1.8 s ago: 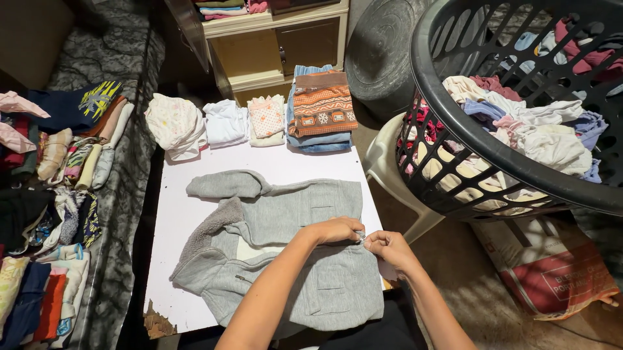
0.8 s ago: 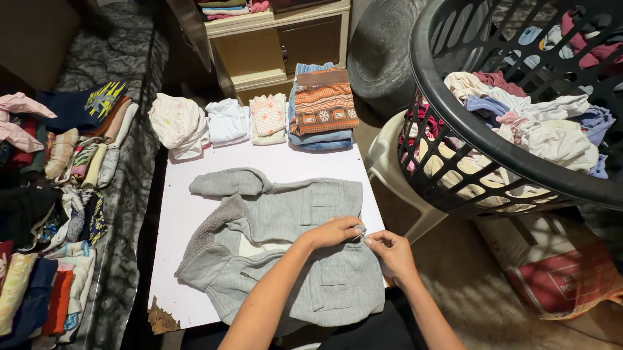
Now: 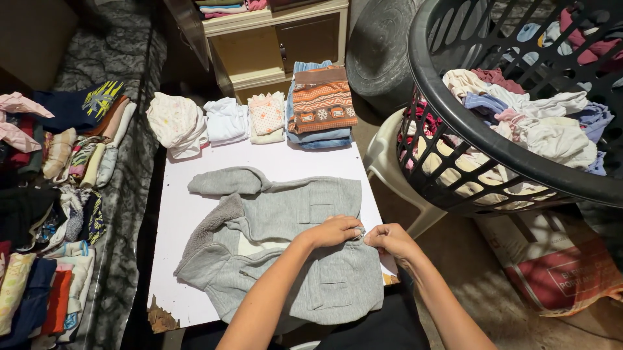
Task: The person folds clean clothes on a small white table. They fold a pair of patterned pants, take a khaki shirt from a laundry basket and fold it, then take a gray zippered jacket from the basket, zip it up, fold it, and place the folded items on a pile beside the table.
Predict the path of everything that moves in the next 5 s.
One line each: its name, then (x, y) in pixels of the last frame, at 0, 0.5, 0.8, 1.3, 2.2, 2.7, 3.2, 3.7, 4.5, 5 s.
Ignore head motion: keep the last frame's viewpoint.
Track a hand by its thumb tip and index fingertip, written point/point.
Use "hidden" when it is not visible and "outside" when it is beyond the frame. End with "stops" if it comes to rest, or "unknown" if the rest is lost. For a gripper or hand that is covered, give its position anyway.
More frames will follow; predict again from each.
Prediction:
gray zippered hooded jacket: (282, 242) (281, 243) (282, 245) (285, 245) (286, 245) (285, 245) (285, 244) (281, 248) (248, 259) (240, 264)
left hand: (358, 233)/(362, 232) (358, 235)/(361, 235) (361, 241)/(364, 236) (358, 241)/(361, 230) (358, 237)/(359, 231) (359, 237)/(360, 233) (360, 238)/(359, 240) (346, 239)/(347, 231) (294, 271)/(293, 258) (277, 285)/(280, 266)
right hand: (366, 241)/(369, 244) (367, 240)/(368, 241) (368, 239)/(369, 240) (368, 238)/(368, 240) (366, 240)/(366, 239) (367, 239)/(367, 239) (369, 238)/(370, 238) (355, 238)/(357, 237) (313, 269)/(315, 267) (305, 274)/(311, 274)

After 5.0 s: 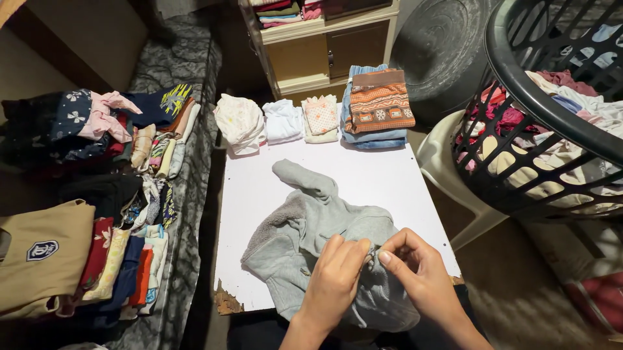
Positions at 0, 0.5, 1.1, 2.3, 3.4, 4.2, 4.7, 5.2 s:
gray zippered hooded jacket: (321, 241) (324, 243) (325, 244) (325, 245) (326, 250) (328, 254) stops
left hand: (361, 261)/(367, 242) (363, 262)/(364, 253) (362, 264)/(361, 252) (366, 277)/(363, 264) (362, 281)/(361, 269) (370, 287)/(371, 278) (366, 297)/(364, 283) (363, 291)/(360, 276)
right hand: (380, 256)/(385, 257) (377, 262)/(375, 253) (373, 264)/(378, 274) (382, 261)/(380, 275) (368, 291)/(373, 276) (377, 280)/(389, 294) (377, 273)/(383, 293) (369, 301)/(373, 280)

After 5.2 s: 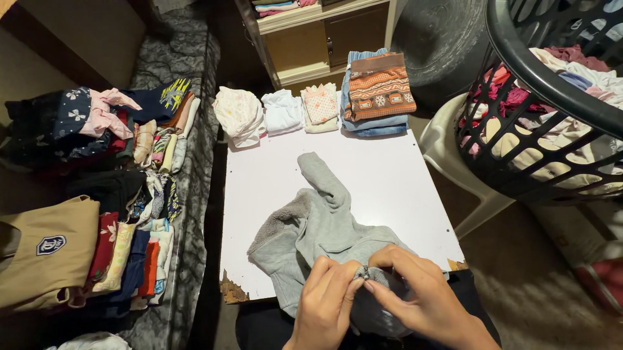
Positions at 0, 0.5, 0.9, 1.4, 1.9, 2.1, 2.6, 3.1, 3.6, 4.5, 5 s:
gray zippered hooded jacket: (329, 245) (329, 244) (328, 245) (327, 247) (331, 252) (330, 249) (329, 252) (328, 250) (326, 255) (346, 245) (333, 257)
left hand: (361, 279)/(358, 265) (363, 280)/(361, 267) (364, 286)/(365, 272) (370, 277)/(370, 265) (370, 279)/(367, 262) (369, 282)/(367, 266) (357, 272)/(370, 274) (374, 284)/(370, 272) (371, 275)/(372, 274) (350, 252)/(346, 256) (374, 256)/(388, 253)
right hand: (368, 289)/(372, 268) (370, 286)/(384, 282) (371, 293)/(380, 283) (384, 280)/(387, 291) (381, 266)/(381, 280) (389, 270)/(384, 282) (389, 279)/(379, 287) (387, 283)/(382, 276) (389, 286)/(385, 283) (391, 247)/(388, 255) (384, 263)/(387, 257)

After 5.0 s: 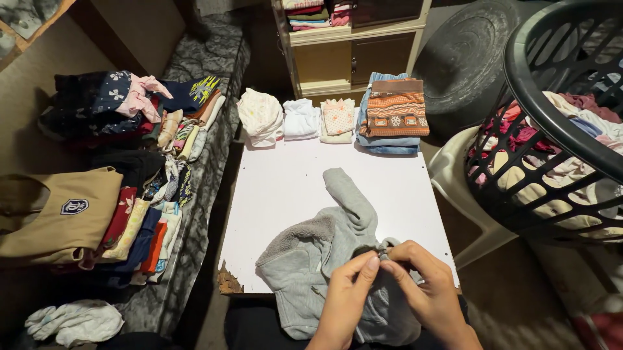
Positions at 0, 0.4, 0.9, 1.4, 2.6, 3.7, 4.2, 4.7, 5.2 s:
gray zippered hooded jacket: (336, 255) (333, 245) (332, 245) (365, 258) (358, 231) (336, 236) (306, 237) (279, 171) (297, 154)
left hand: (376, 259)/(389, 259) (371, 257)/(376, 262) (367, 253)/(373, 260) (312, 259)/(302, 235) (364, 238)/(363, 237) (336, 252)/(334, 228) (268, 186)/(284, 174) (119, 93)/(136, 82) (125, 100)/(166, 90)
right hand: (384, 267)/(388, 262) (380, 265)/(386, 264) (380, 258)/(380, 262) (448, 189)/(445, 195) (397, 221)/(400, 213) (341, 261)/(321, 247) (347, 236)/(348, 235) (378, 145)/(391, 125) (410, 59)/(409, 37)

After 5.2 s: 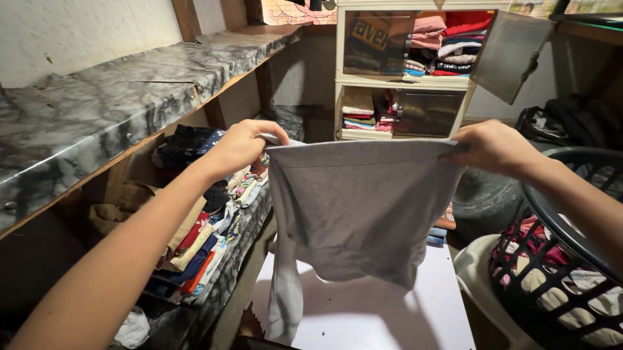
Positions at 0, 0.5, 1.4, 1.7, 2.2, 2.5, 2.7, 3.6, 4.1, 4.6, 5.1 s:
gray zippered hooded jacket: (355, 209) (366, 209) (347, 266) (341, 267) (337, 253) (338, 255) (335, 252) (337, 263) (336, 260) (337, 255) (334, 264)
left hand: (258, 149)/(283, 148) (277, 179)/(283, 170) (320, 231)/(323, 217) (294, 328)/(271, 325) (282, 268)/(284, 269) (274, 251)/(274, 249) (284, 262)/(282, 263) (295, 290)/(279, 288) (301, 290)/(283, 278) (297, 277)/(285, 267) (294, 270)/(281, 272)
right hand: (446, 161)/(446, 148) (443, 126)/(443, 127) (427, 322)/(426, 309) (395, 330)/(387, 316) (401, 289)/(396, 282) (404, 277)/(409, 272) (410, 276)/(412, 273) (406, 294)/(406, 287) (401, 294)/(404, 291) (398, 273)/(398, 270) (399, 287)/(405, 281)

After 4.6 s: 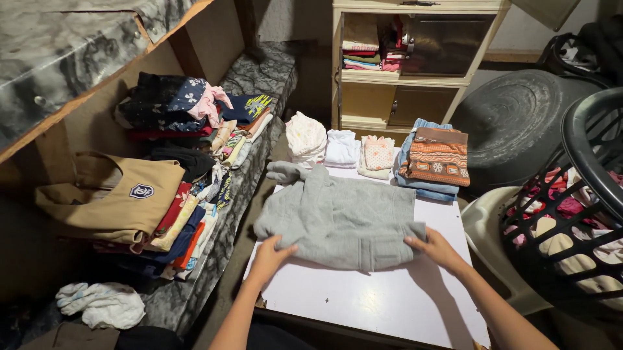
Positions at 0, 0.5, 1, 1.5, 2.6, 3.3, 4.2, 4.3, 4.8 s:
left hand: (297, 247)/(284, 235) (293, 239)/(280, 240) (289, 249)/(285, 243) (295, 244)/(286, 243) (292, 248)/(285, 245) (288, 266)/(281, 237) (306, 258)/(305, 247) (306, 254)/(307, 246) (309, 250)/(326, 236)
right hand: (405, 238)/(404, 234) (404, 250)/(410, 243) (407, 261)/(410, 257) (373, 196)/(375, 192) (401, 277)/(387, 266) (379, 250)/(377, 242) (364, 263)/(359, 239) (364, 259)/(357, 238) (350, 262)/(339, 235)

